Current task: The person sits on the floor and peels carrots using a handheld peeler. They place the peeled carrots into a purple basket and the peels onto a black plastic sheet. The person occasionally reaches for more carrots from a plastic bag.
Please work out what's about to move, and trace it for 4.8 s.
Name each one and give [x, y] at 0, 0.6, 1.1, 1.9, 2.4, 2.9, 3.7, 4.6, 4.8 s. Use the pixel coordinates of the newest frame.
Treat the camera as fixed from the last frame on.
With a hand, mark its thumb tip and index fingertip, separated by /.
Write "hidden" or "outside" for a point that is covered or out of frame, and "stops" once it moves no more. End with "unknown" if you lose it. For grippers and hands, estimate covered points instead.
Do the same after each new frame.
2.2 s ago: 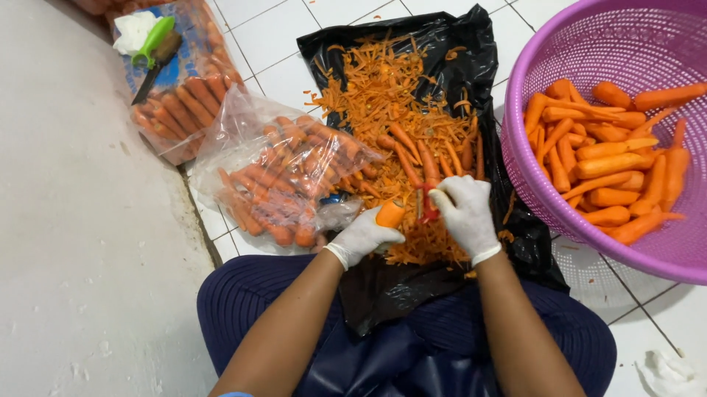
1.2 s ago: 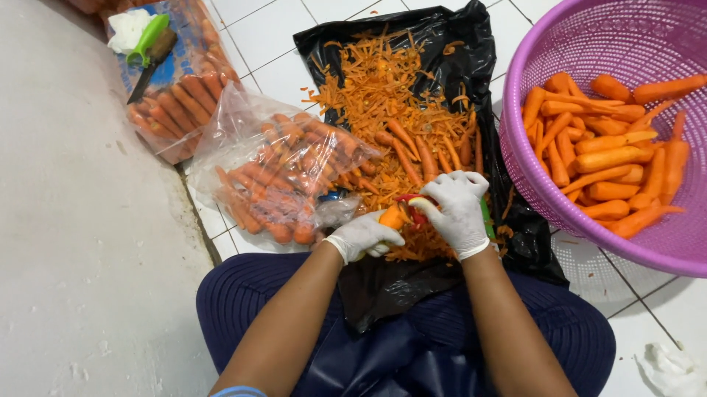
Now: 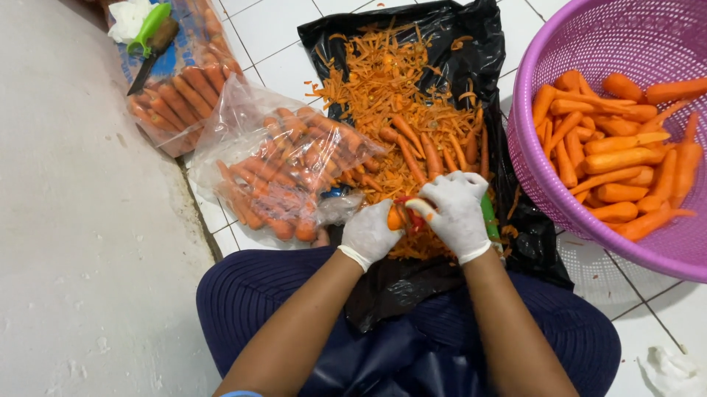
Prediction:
red peeler: [413, 214] [430, 202] [429, 200] [413, 213] [431, 199] [428, 201] [418, 209] [433, 197] [418, 212]
left hand: [404, 227]/[393, 218] [395, 224]/[384, 211] [395, 221]/[385, 205] [407, 231]/[403, 216] [397, 238]/[398, 221] [394, 234]/[396, 221] [382, 218]/[394, 204] [406, 224]/[400, 214] [408, 226]/[403, 214]
right hand: [404, 203]/[423, 199] [424, 189]/[444, 188] [428, 188]/[441, 192] [409, 197]/[421, 202] [432, 185]/[444, 192] [424, 189]/[440, 194] [417, 193]/[427, 205] [432, 185]/[443, 194] [417, 193]/[427, 202]

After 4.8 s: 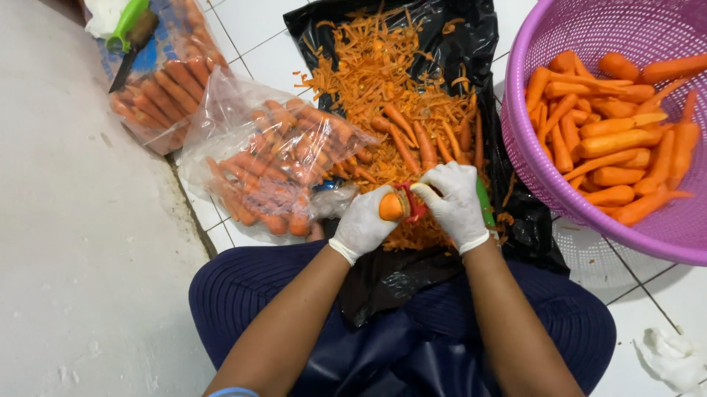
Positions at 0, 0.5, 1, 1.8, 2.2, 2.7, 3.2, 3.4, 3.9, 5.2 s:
red peeler: [411, 203] [414, 207] [417, 202] [412, 206] [438, 186] [403, 203] [426, 201] [415, 201] [408, 203] [414, 189]
left hand: [401, 218]/[396, 206] [405, 235]/[402, 218] [401, 238]/[400, 213] [401, 233]/[400, 215] [401, 231]/[396, 207] [393, 223]/[385, 208] [377, 219]/[382, 204] [376, 213]/[384, 198] [373, 212]/[382, 196] [408, 221]/[400, 193]
right hand: [409, 184]/[420, 192] [409, 194]/[423, 197] [415, 186]/[427, 196] [407, 188]/[423, 197] [440, 172]/[456, 177] [394, 196]/[418, 196] [418, 185]/[440, 187] [409, 185]/[430, 190] [405, 189]/[422, 195] [422, 183]/[424, 186]

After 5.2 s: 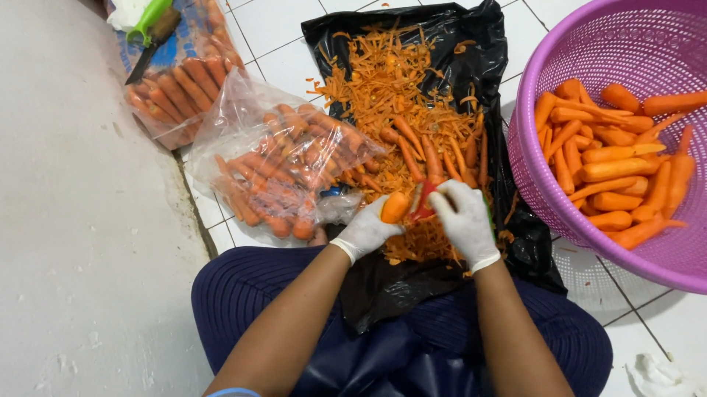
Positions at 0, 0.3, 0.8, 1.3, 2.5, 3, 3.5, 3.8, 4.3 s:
red peeler: [421, 201] [440, 197] [403, 215] [417, 211] [439, 196] [449, 194] [424, 202] [411, 206] [345, 205]
thick carrot: [394, 207] [391, 205] [388, 217] [397, 218] [402, 209] [423, 212] hidden hidden hidden
left hand: [413, 231]/[405, 203] [406, 231]/[394, 204] [401, 237]/[392, 222] [398, 242]/[392, 230] [404, 215]/[396, 210] [413, 213]/[405, 222] [349, 170]/[355, 164] [333, 177]/[320, 173] [323, 172]/[328, 172]
right hand: [430, 195]/[431, 199] [446, 195]/[459, 196] [404, 210]/[418, 209] [420, 204]/[434, 201] [447, 189]/[463, 199] [423, 206]/[432, 197] [589, 169]/[592, 160] [393, 215]/[395, 196] [333, 216]/[338, 208]

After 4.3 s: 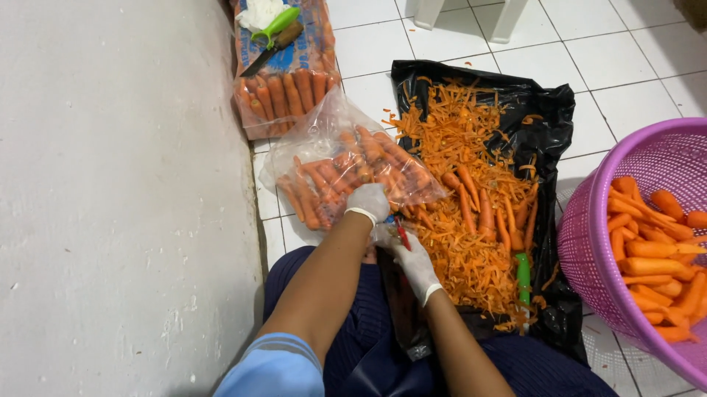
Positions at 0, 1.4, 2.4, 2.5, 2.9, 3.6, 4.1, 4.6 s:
red peeler: [401, 233] [384, 241] [468, 219] [460, 217] [488, 200] [631, 177] [634, 204] [621, 192]
open clear plastic bag of carrots: [351, 170] [354, 179] [416, 167] [420, 169] [421, 179] [473, 177] [501, 206] [491, 218]
left hand: [381, 196]/[383, 196] [296, 167]/[292, 174] [454, 179]/[455, 196] [461, 187]/[446, 207] [431, 161]/[433, 161] [414, 145]/[380, 106] [471, 181]/[473, 181] [472, 187]/[470, 192]
right hand: [389, 241]/[392, 233] [377, 250]/[384, 230] [444, 217]/[459, 188] [436, 219]/[445, 199] [472, 196]/[463, 204] [567, 187]/[557, 184] [614, 199]/[610, 191] [594, 224]/[600, 211]

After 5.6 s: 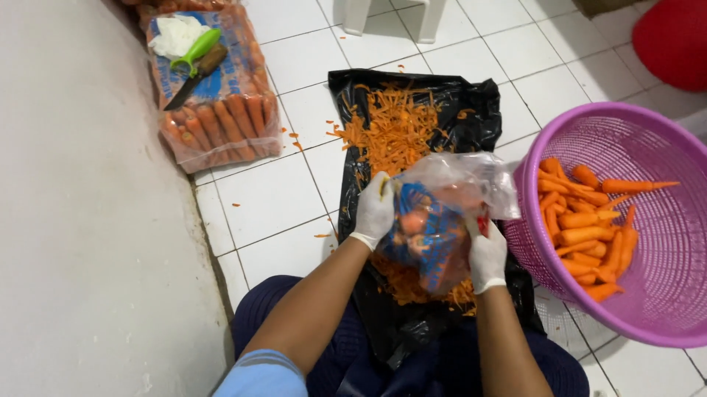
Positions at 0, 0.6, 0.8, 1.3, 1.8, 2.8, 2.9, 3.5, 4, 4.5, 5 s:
red peeler: [483, 224] [501, 174] [500, 166] [315, 202] [426, 232] [394, 272] [386, 280] [458, 281] [449, 250] [429, 264] [450, 260]
open clear plastic bag of carrots: [442, 218] [434, 179] [428, 177] [328, 192] [302, 192] [273, 196] [273, 197] stops
carrot with green end: hidden hidden hidden hidden hidden [368, 276] [368, 277] [437, 254] [392, 230] [473, 217] [498, 202]
left hand: [389, 186]/[390, 190] [385, 175]/[390, 178] [379, 168]/[385, 176] [271, 176]/[248, 183] [399, 226]/[390, 192] [282, 184]/[268, 186] [281, 190]/[270, 184] [438, 272]/[430, 253] [406, 242]/[392, 233] [466, 232]/[456, 208] [433, 266]/[426, 245]
right hand: [464, 221]/[467, 217] [491, 172]/[489, 171] [480, 168]/[478, 166] [323, 207]/[323, 196] [406, 236]/[412, 226] [395, 276]/[394, 266] [394, 280]/[391, 272] [432, 273]/[447, 288] [442, 261]/[444, 248] [432, 269]/[437, 265] [428, 266]/[427, 263]

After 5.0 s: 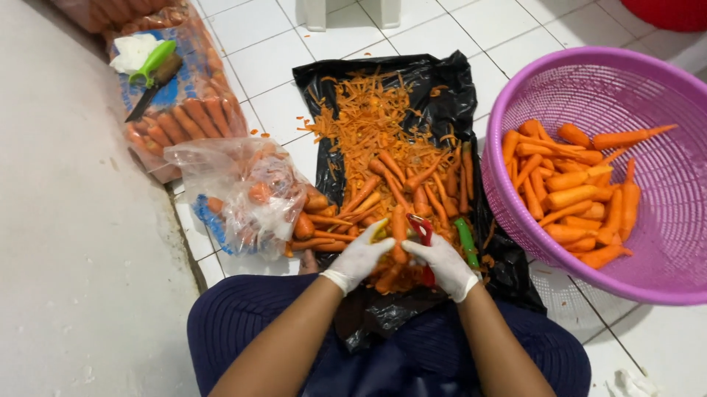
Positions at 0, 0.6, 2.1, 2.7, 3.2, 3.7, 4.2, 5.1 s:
red peeler: [422, 233] [438, 208] [431, 224] [411, 231] [413, 232] [398, 238] [412, 235] [420, 232]
medium tapered carrot: [399, 232] [385, 225] [390, 234] [385, 240] [387, 235] [378, 239] [386, 236] [385, 238]
left hand: [401, 241]/[396, 221] [382, 228]/[385, 217] [384, 250]/[385, 229] [389, 253]/[385, 242] [381, 234]/[383, 235] [397, 251]/[390, 228] [396, 248]/[389, 231] [386, 256]/[388, 226]
right hand: [398, 242]/[399, 239] [432, 221]/[445, 195] [440, 219]/[441, 214] [419, 223]/[422, 222] [420, 226]/[423, 223] [405, 231]/[407, 229] [419, 226]/[423, 226] [428, 222]/[435, 222]

